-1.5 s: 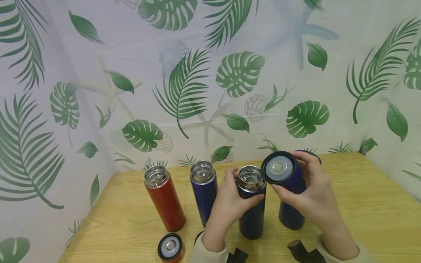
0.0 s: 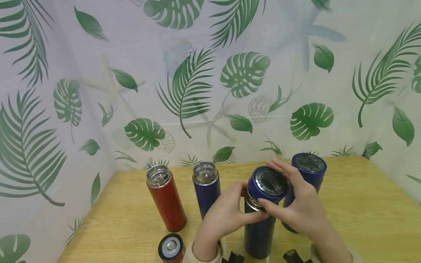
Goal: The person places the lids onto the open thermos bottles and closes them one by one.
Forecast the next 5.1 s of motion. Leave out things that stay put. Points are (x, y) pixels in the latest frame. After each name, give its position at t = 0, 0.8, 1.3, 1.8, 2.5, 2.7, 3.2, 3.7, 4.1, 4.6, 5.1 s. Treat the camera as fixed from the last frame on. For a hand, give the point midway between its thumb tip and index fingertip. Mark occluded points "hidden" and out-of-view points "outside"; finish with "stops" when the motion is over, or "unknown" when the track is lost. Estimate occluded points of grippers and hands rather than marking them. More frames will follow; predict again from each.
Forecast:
large blue lid with patterned top: (268, 186) (262, 192) stops
right hand: (268, 177) (260, 185) (261, 186) (266, 187) (264, 191) (264, 188) (258, 184) (259, 185) (265, 178) (260, 181) (260, 185)

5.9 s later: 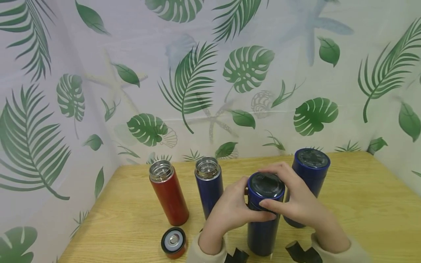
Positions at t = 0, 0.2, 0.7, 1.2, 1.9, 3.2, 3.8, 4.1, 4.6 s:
right hand: (261, 181) (261, 178) (266, 178) (268, 175) (263, 177) (265, 178) (267, 178) (263, 181) (263, 181)

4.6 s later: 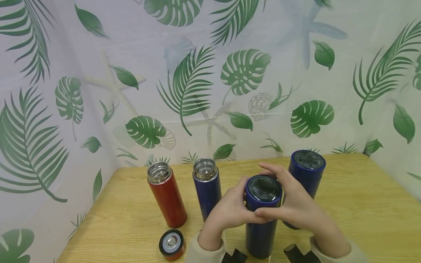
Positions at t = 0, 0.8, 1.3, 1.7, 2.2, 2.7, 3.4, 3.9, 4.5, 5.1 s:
large blue thermos bottle: (261, 229) (259, 229) (257, 222) (257, 224) (259, 228) (253, 220) (255, 215) (254, 215) (256, 211) (254, 204)
large blue lid with patterned top: (264, 192) (262, 192) (259, 186) (259, 188) (260, 192) (258, 187) (257, 180) (257, 180) (257, 178) (254, 171)
left hand: (267, 193) (267, 194) (263, 186) (265, 188) (267, 192) (263, 187) (260, 182) (258, 181) (258, 179) (258, 172)
right hand: (259, 183) (266, 177) (259, 174) (257, 176) (264, 178) (262, 175) (259, 173) stops

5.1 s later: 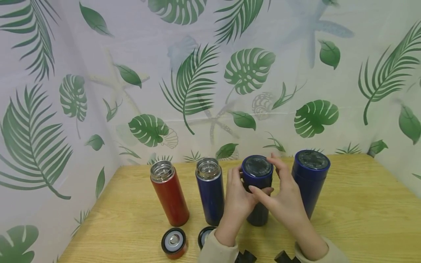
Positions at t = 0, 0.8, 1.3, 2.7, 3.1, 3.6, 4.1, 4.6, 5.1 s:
large blue thermos bottle: (258, 204) (258, 200) (259, 200) (245, 198) stops
large blue lid with patterned top: (257, 171) (259, 166) (260, 165) (255, 163) stops
small blue lid with glossy black top: (206, 237) (206, 237) (206, 237) (206, 237) (206, 237) (206, 237) (206, 237) (206, 237) (197, 247)
left hand: (261, 172) (261, 169) (259, 168) (228, 179) (208, 185) (200, 184) (197, 179) (197, 173) (200, 173)
right hand: (262, 170) (268, 169) (270, 169) (262, 173) (244, 169) (223, 186) (203, 217) (198, 233) (204, 240)

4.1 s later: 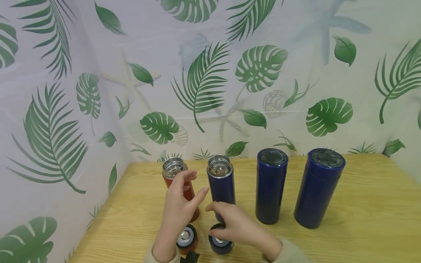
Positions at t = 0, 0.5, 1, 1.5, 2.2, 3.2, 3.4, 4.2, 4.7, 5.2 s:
slim blue thermos bottle: (222, 187) (222, 187) (222, 187) (222, 187) (222, 187) (221, 188) (222, 188) (224, 203) (226, 210) (229, 214)
small blue lid with glossy black top: (221, 240) (221, 240) (213, 242) (216, 239) (232, 210) (246, 179) (248, 179) (251, 177) (240, 177) (231, 178)
left hand: (209, 176) (209, 170) (212, 170) (213, 170) (214, 169) (223, 169) (225, 168) (229, 183) (231, 187) (236, 185)
right hand: (214, 214) (208, 230) (215, 237) (221, 231) (230, 204) (254, 175) (255, 176) (252, 174) (246, 175) (239, 174)

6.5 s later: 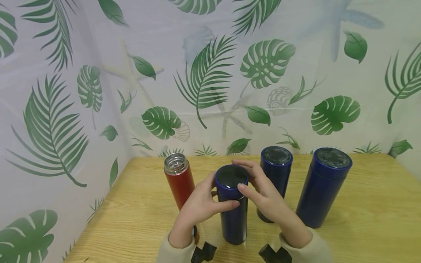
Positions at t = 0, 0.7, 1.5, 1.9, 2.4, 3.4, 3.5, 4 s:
right hand: (241, 169) (242, 167) (234, 169) (229, 178) (236, 169) (232, 178) (232, 178) (232, 172)

